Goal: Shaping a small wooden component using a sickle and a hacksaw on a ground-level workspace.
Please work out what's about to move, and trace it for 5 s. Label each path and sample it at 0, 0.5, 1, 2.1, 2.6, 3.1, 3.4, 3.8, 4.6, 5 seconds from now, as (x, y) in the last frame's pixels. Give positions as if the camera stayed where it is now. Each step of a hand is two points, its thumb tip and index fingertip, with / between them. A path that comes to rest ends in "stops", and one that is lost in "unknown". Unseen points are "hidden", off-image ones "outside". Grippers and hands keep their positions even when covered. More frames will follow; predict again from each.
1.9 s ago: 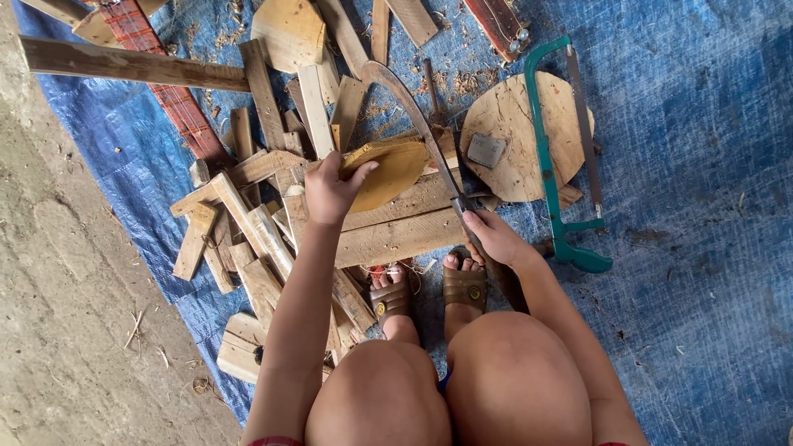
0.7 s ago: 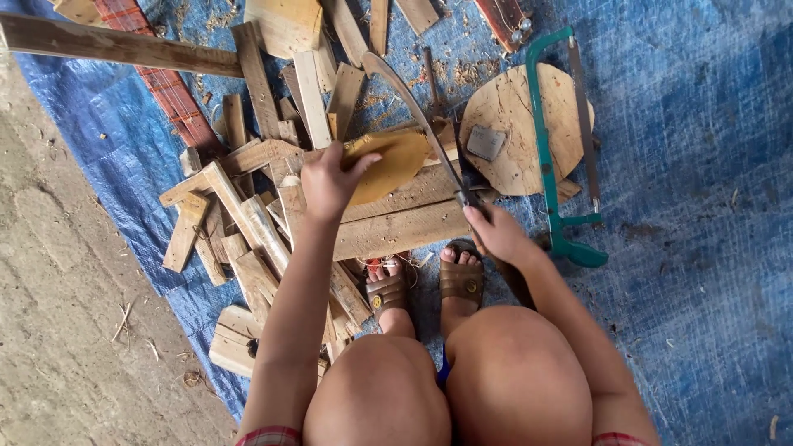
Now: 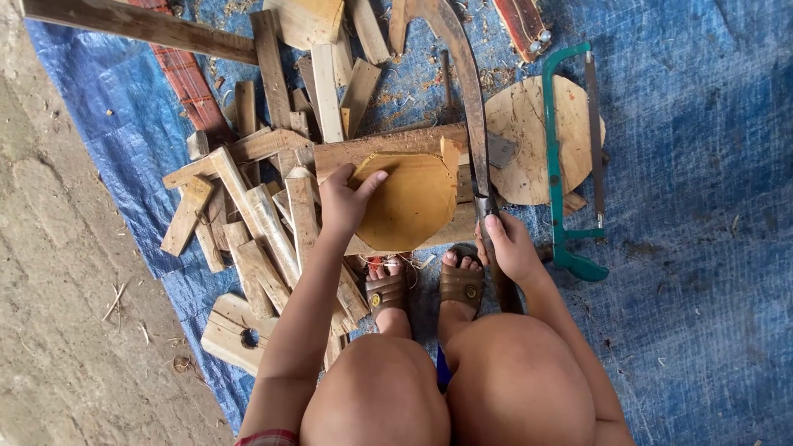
yellow wooden disc: (405, 201) (406, 202) (408, 178) (415, 154) (415, 142) (413, 149) (419, 144) (416, 146) (422, 147) (425, 143)
curved sickle with dark handle: (481, 167) (470, 171) (473, 172) (464, 176) (481, 157) (465, 168) (463, 167) (471, 153) (459, 163) (489, 142)
left hand: (385, 175)/(364, 185) (386, 178)/(367, 185) (387, 180)/(369, 183) (396, 181)/(388, 168) (400, 168)/(389, 159) (405, 169)/(393, 161) (406, 168)/(394, 160) (404, 167)/(393, 160) (409, 172)/(393, 173) (409, 169)/(392, 172)
right hand: (493, 214)/(480, 238) (473, 221)/(470, 236) (485, 220)/(473, 237) (475, 218)/(472, 236) (487, 200)/(484, 224) (473, 200)/(476, 221) (469, 202)/(489, 208) (479, 194)/(472, 220) (469, 200)/(485, 209) (499, 188)/(493, 218)

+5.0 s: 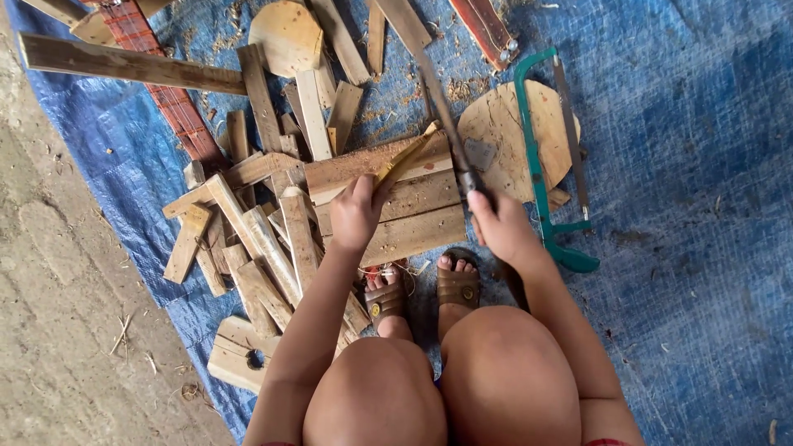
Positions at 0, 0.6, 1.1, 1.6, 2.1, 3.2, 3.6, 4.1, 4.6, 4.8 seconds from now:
yellow wooden disc: (403, 160) (391, 167) (390, 172) (401, 165) (403, 166) (394, 173) (389, 168) (395, 173) stops
curved sickle with dark handle: (458, 154) (431, 177) (440, 176) (439, 177) (442, 176) (438, 179) (511, 134) (441, 181) (441, 176) (447, 175)
right hand: (472, 194)/(470, 223) (439, 208)/(452, 217) (450, 205)/(450, 227) (450, 208)/(455, 223) (452, 204)/(459, 222) (450, 209)/(450, 234) (504, 183)/(486, 208) (453, 209)/(462, 221) (451, 207)/(455, 228) (460, 207)/(458, 231)

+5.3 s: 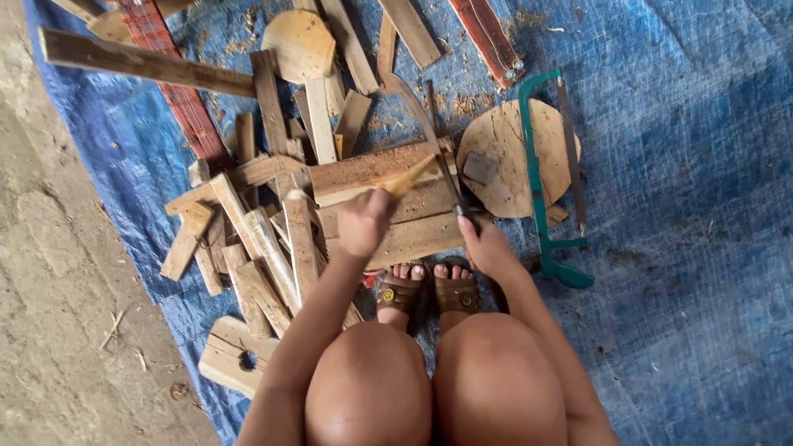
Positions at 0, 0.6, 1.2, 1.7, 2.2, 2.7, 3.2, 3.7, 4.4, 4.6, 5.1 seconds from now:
curved sickle with dark handle: (452, 188) (450, 187) (461, 189) (455, 195) (448, 187) (444, 182) (453, 191) (467, 201) (464, 200) (461, 199) (548, 138)
right hand: (461, 220)/(463, 248) (464, 214)/(466, 241) (468, 226)/(470, 262) (462, 226)/(465, 253) (457, 219)/(472, 230) (449, 214)/(464, 226) (463, 222)/(465, 245) (485, 220)/(485, 250) (483, 221)/(484, 250) (469, 228)/(467, 252) (542, 174)/(512, 204)

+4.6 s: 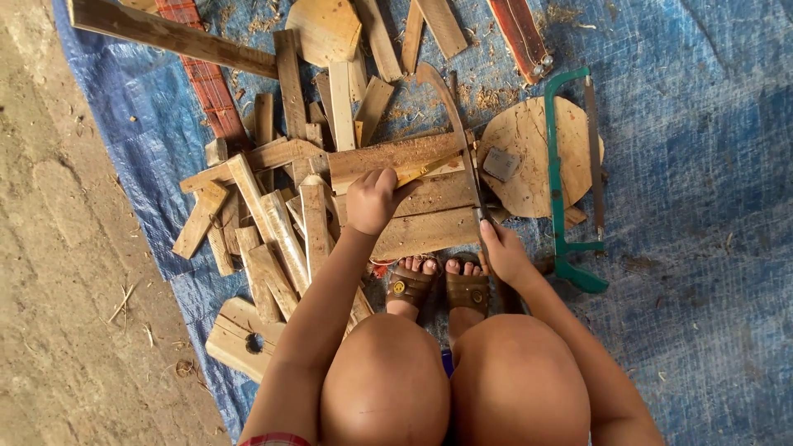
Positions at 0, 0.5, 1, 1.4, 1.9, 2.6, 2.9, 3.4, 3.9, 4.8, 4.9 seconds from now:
curved sickle with dark handle: (477, 191) (582, 132) (468, 184) (466, 180) (473, 189) (530, 159) (477, 191) (477, 195) (585, 169) (470, 199) (477, 197)
right hand: (484, 221)/(479, 244) (574, 169)/(537, 198) (475, 212)/(472, 246) (471, 205)/(469, 236) (480, 217)/(476, 244) (520, 198)/(514, 255) (485, 219)/(482, 256) (486, 227)/(481, 252) (567, 213)/(538, 232) (475, 229)/(471, 253) (483, 230)/(476, 249)

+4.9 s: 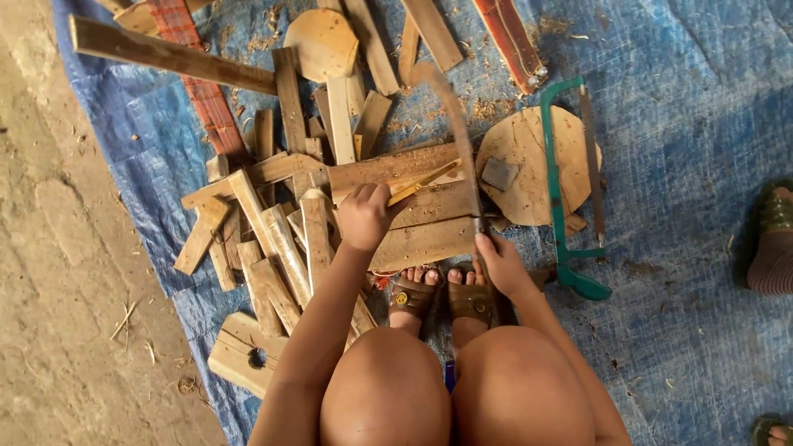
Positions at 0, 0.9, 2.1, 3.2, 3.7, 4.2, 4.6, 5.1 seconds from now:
curved sickle with dark handle: (475, 202) (513, 188) (527, 188) (470, 209) (472, 205) (472, 211) (476, 207) (541, 176)
right hand: (481, 235)/(475, 254) (513, 237)/(503, 247) (520, 237)/(516, 241) (479, 244)/(478, 261) (478, 239)/(495, 242) (480, 251)/(482, 255) (486, 243)/(498, 252) (531, 222)/(516, 234)

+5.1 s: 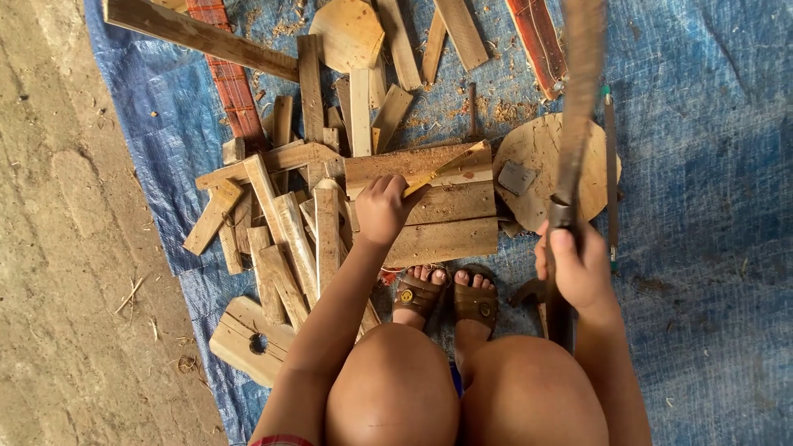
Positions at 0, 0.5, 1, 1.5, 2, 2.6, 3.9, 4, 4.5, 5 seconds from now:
yellow wooden disc: (437, 171) (419, 179) (424, 178) (421, 177) (426, 176) (427, 179) (430, 170) stops
curved sickle with dark handle: (567, 177) (481, 197) (480, 200) (482, 195) (510, 180) (484, 195) (526, 168) (545, 163) (481, 184) (484, 181)
right hand: (554, 223)/(536, 234) (485, 227)/(479, 252) (488, 228)/(479, 253) (490, 226)/(483, 248) (511, 218)/(502, 231) (490, 228)/(488, 248) (526, 216)/(514, 222) (540, 211)/(524, 220) (489, 216)/(492, 234) (487, 214)/(505, 219)

